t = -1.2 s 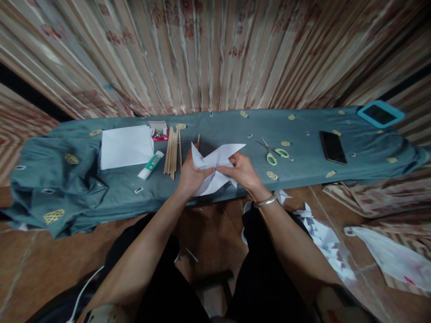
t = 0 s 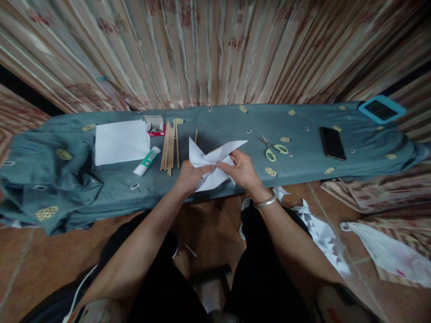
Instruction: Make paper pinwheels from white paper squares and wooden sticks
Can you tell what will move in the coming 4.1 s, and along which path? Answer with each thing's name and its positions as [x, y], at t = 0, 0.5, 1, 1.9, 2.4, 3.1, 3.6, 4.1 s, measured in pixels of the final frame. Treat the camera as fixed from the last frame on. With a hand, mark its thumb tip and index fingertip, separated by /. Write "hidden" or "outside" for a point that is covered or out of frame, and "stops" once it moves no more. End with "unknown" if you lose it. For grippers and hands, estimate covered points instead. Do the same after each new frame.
white paper pinwheel: [215, 166] [214, 166] [213, 168] [211, 168] [196, 152] [170, 146] [160, 146] [84, 137]
left hand: [220, 167]/[213, 164] [217, 168]/[211, 163] [215, 169]/[210, 165] [214, 168]/[208, 166] [199, 153]/[192, 147] [172, 148]/[165, 141] [160, 147]/[151, 143] [89, 138]/[72, 132]
right hand: [216, 164]/[218, 156] [214, 164]/[216, 155] [212, 167]/[215, 158] [210, 165]/[214, 156] [222, 149]/[231, 140] [208, 148]/[208, 160] [213, 140]/[214, 151] [200, 163]/[200, 165]

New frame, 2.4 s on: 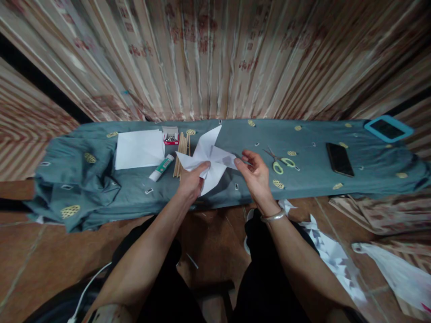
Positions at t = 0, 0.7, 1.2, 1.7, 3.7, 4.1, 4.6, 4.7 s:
white paper pinwheel: [209, 161] [186, 155] [177, 154] [114, 144] [104, 145] [102, 145] [122, 144] [140, 145]
small metal thumbtack: hidden hidden hidden hidden hidden hidden [203, 152] [219, 163]
left hand: [212, 162]/[205, 156] [188, 156]/[182, 150] [177, 155]/[170, 151] [118, 145]/[105, 139] [106, 149]/[94, 142] [104, 150]/[93, 144] [125, 148]/[113, 139] [141, 148]/[128, 140]
right hand: [234, 160]/[242, 152] [221, 158]/[219, 169] [226, 151]/[226, 161] [211, 171]/[211, 173] unknown

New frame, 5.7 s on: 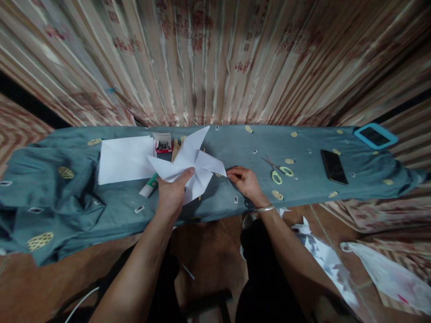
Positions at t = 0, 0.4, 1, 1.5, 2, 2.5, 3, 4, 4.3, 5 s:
white paper pinwheel: [195, 166] [198, 168] [203, 172] [212, 177] [218, 180] [217, 182] [215, 183] [213, 187] stops
small metal thumbtack: [227, 174] [226, 175] [224, 179] [222, 182] [222, 182] [220, 184] [219, 186] [219, 190] stops
left hand: [196, 169]/[186, 163] [198, 170]/[190, 166] [202, 172]/[193, 168] [213, 177]/[206, 173] [220, 181]/[214, 177] [219, 183]/[212, 177] [218, 185]/[209, 180] [219, 190]/[211, 180] [216, 188]/[206, 180] [216, 190]/[206, 182]
right hand: [229, 175]/[224, 176] [228, 179]/[227, 180] [232, 180]/[229, 182] [224, 184]/[226, 185] [224, 185]/[225, 186] [223, 185]/[223, 185] [220, 187]/[220, 187] [218, 189]/[220, 189] [217, 188]/[218, 188] [218, 191]/[218, 183]

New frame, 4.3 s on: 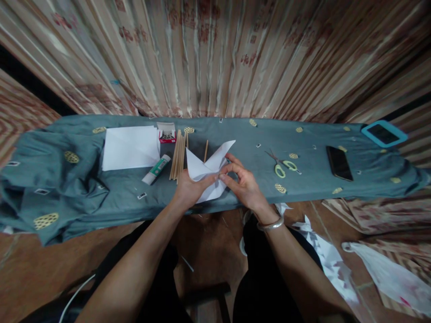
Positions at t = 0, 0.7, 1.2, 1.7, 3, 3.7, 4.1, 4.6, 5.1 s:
left hand: [218, 176]/[208, 169] [218, 177]/[208, 170] [218, 180]/[209, 177] [219, 181]/[212, 179] [220, 177]/[216, 174] [219, 175]/[216, 175] [219, 175]/[212, 176] stops

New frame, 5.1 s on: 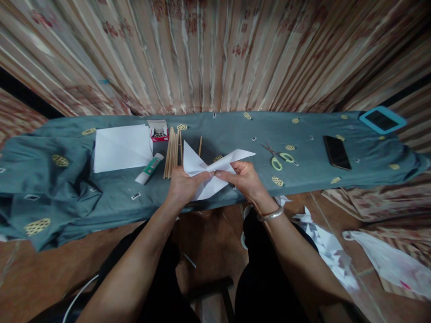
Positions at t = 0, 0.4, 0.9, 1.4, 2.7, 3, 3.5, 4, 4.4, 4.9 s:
white paper pinwheel: [213, 173] [212, 173] [213, 174] [213, 173] [214, 178] [210, 178] [207, 179] [219, 173] [239, 181] [264, 183]
wooden stick: [200, 148] [200, 148] [200, 148] [200, 148] [200, 148] [200, 148] [200, 148] [200, 148] [200, 161] [239, 159]
small metal thumbtack: [213, 173] [213, 173] [214, 175] [214, 173] [214, 179] [211, 179] [208, 180] hidden hidden hidden
left hand: [214, 173]/[205, 174] [212, 172]/[206, 172] [212, 174]/[208, 171] [211, 173]/[207, 170] [215, 180]/[206, 177] [212, 180]/[205, 176] [208, 180]/[201, 174] [208, 183]/[203, 169] [202, 156]/[202, 143] [227, 165]/[224, 158]
right hand: [215, 175]/[217, 172] [214, 174]/[216, 171] [214, 176]/[216, 172] [212, 175]/[216, 173] [215, 179]/[214, 177] [211, 181]/[212, 176] [207, 182]/[209, 177] [223, 175]/[224, 172] [245, 183]/[240, 180] [271, 181]/[265, 179]

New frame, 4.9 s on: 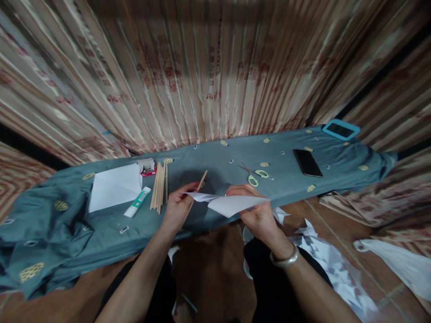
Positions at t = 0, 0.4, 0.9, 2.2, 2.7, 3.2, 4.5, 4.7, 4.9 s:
white paper pinwheel: [226, 203] [222, 212] [222, 215] [224, 214] [227, 214] [224, 222] [202, 193] [189, 177] [183, 168]
wooden stick: [199, 187] [204, 196] [212, 201] [216, 202] [208, 206] [193, 211] [171, 234] [168, 237] [172, 221]
small metal thumbtack: hidden hidden hidden hidden hidden hidden [202, 193] [189, 177] [183, 168]
left hand: [201, 191]/[201, 185] [206, 203]/[207, 197] [206, 212]/[206, 211] [206, 215]/[208, 212] [199, 214]/[208, 210] [192, 222]/[203, 215] [196, 208]/[192, 214] [189, 199]/[185, 198] [186, 192]/[181, 188]
right hand: [231, 200]/[226, 200] [228, 210]/[222, 204] [230, 211]/[224, 203] [229, 211]/[226, 204] [228, 212]/[226, 201] [224, 220]/[219, 205] [214, 190]/[217, 173] [224, 179]/[226, 169] [202, 196]/[202, 197]

